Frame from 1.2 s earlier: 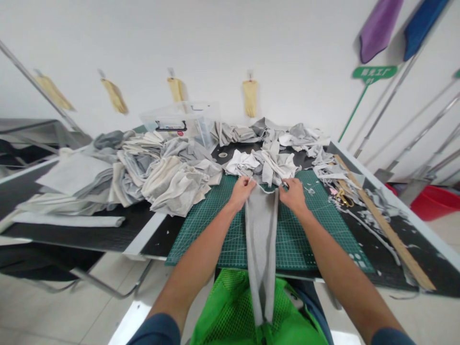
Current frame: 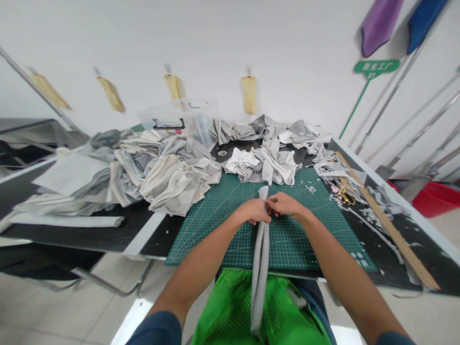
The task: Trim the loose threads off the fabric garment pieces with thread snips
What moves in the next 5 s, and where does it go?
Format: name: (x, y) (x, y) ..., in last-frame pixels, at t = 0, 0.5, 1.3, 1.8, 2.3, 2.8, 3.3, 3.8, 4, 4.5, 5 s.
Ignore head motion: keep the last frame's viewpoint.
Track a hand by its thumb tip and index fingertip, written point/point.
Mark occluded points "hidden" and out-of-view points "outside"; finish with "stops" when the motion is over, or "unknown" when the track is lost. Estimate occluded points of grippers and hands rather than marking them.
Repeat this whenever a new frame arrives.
long narrow grey fabric piece: (261, 255) (250, 222) (203, 210) stops
grey fabric panel with white trim: (279, 166) (279, 166) (279, 166) (284, 161) (282, 164) (284, 166) (280, 170) (268, 201) (268, 203) (275, 219) (272, 220)
small dark thread snips: (272, 208) (260, 201) (274, 188) (283, 185) (291, 182) (279, 186) (277, 189) (280, 189) (276, 195) (274, 191) (280, 186)
left hand: (270, 222)/(264, 219) (250, 190)/(244, 174) (242, 181)/(241, 180) (277, 174)/(286, 165) (265, 171)/(267, 171) (263, 192)/(268, 190) (265, 185)/(263, 184) (253, 179)/(252, 179) (259, 183)/(251, 179) (267, 192)/(262, 180) (267, 189)/(265, 184)
right hand: (264, 203)/(269, 210) (251, 206)/(252, 204) (268, 190)/(266, 189) unknown

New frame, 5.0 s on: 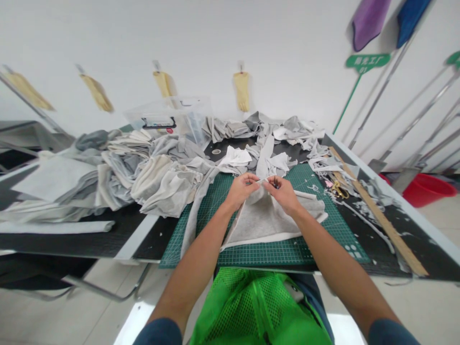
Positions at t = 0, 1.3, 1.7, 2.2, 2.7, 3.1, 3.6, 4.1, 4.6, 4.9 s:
grey fabric panel with white trim: (266, 218) (265, 219) (264, 221) (265, 221) (266, 221) (266, 220) (265, 220) (268, 218) (275, 214) (275, 212)
small dark thread snips: (274, 183) hidden (264, 185) (266, 185) (266, 185) (266, 185) (268, 184) (279, 183) (275, 184) (281, 184)
left hand: (261, 186)/(259, 182) (260, 183)/(258, 183) (259, 183)/(259, 182) (259, 184)/(260, 183) (260, 185)/(262, 182) (260, 184)/(262, 182) (260, 183)/(260, 183) (260, 196)/(263, 186) (260, 194)/(258, 198) (255, 196)/(257, 192)

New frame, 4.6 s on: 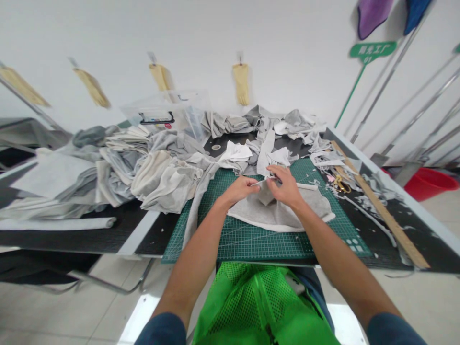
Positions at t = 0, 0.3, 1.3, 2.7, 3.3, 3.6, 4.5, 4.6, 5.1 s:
small dark thread snips: (276, 178) (282, 179) (289, 175) (278, 177) (270, 178) stops
left hand: (260, 189)/(259, 193) (256, 191)/(258, 187) (253, 181)/(251, 178) (261, 178)/(258, 179) (259, 173)/(257, 174) (260, 175)/(260, 175) (262, 177)/(263, 179) stops
right hand: (269, 181)/(266, 171) (273, 179)/(273, 182) (278, 175)/(281, 181) (268, 175)/(268, 182) (262, 181)/(260, 173) (262, 182)/(260, 173) (262, 183)/(259, 177) stops

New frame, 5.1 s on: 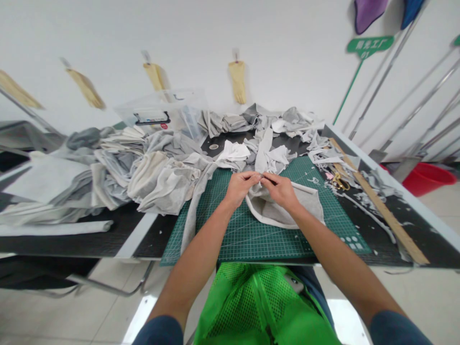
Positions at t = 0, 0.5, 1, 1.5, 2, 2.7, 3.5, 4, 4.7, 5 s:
grey fabric panel with white trim: (277, 209) (277, 207) (276, 205) (275, 202) (267, 199) (258, 197) (255, 202) (256, 207) stops
small dark thread snips: (267, 179) (270, 181) (279, 177) (280, 176) (280, 182) (284, 180) (280, 176) (277, 179) (278, 178) (280, 176)
left hand: (261, 178)/(262, 179) (259, 175)/(260, 176) (256, 183)/(256, 177) (246, 180)/(252, 178) (244, 186)/(246, 171) (248, 190)/(250, 179) (257, 176)/(254, 185) (266, 184)/(262, 181) (264, 181)/(262, 184) (263, 179)/(263, 182)
right hand: (261, 180)/(259, 178) (260, 185)/(261, 178) (267, 175)/(269, 182) (271, 173)/(270, 173) (280, 188)/(277, 186) (284, 187)/(282, 186) (267, 177)/(268, 177) (264, 179)/(265, 183) (264, 179)/(265, 181) (267, 177)/(269, 180)

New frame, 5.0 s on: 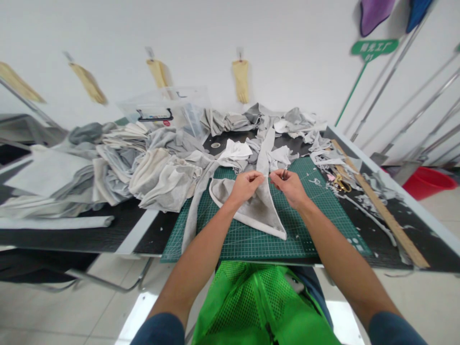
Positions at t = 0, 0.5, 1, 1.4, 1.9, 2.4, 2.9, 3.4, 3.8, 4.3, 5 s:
small dark thread snips: (282, 175) (271, 175) (272, 178) (268, 177) (268, 177) (268, 178) (274, 176) (270, 178) stops
right hand: (270, 176)/(271, 179) (266, 181)/(263, 169) (266, 181)/(261, 170) (266, 181)/(259, 173) (265, 180)/(259, 173) (265, 180)/(258, 177) (270, 177)/(264, 173) (266, 181)/(261, 178) (267, 181)/(261, 180) (267, 180)/(263, 177) (266, 180)/(263, 182)

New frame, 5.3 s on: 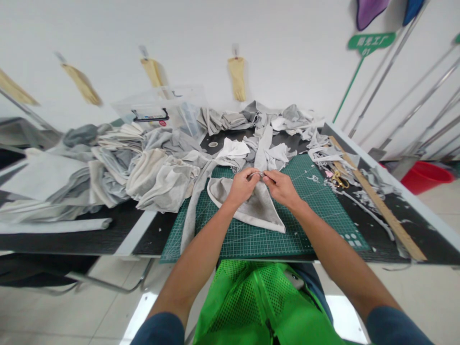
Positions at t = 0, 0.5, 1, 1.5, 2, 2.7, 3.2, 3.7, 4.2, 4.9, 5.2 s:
grey fabric panel with white trim: (253, 204) (253, 204) (253, 204) (253, 202) (248, 197) (247, 194) (240, 196) (241, 199) (243, 199) (241, 203) (241, 203)
left hand: (258, 176)/(261, 175) (258, 176)/(261, 175) (258, 175)/(261, 175) (252, 170)/(253, 172) (244, 180)/(251, 167) (248, 174)/(248, 174) (260, 188)/(265, 171) (263, 184)/(258, 186) (253, 179)/(251, 179) (262, 184)/(259, 181) (262, 179)/(262, 182)
right hand: (264, 178)/(260, 180) (264, 178)/(260, 180) (264, 178)/(261, 180) (261, 182)/(264, 180) (264, 187)/(265, 189) (267, 184)/(267, 184) (265, 186)/(263, 176) (259, 183)/(263, 181) (264, 181)/(265, 174) (261, 180)/(263, 179) (263, 176)/(264, 178)

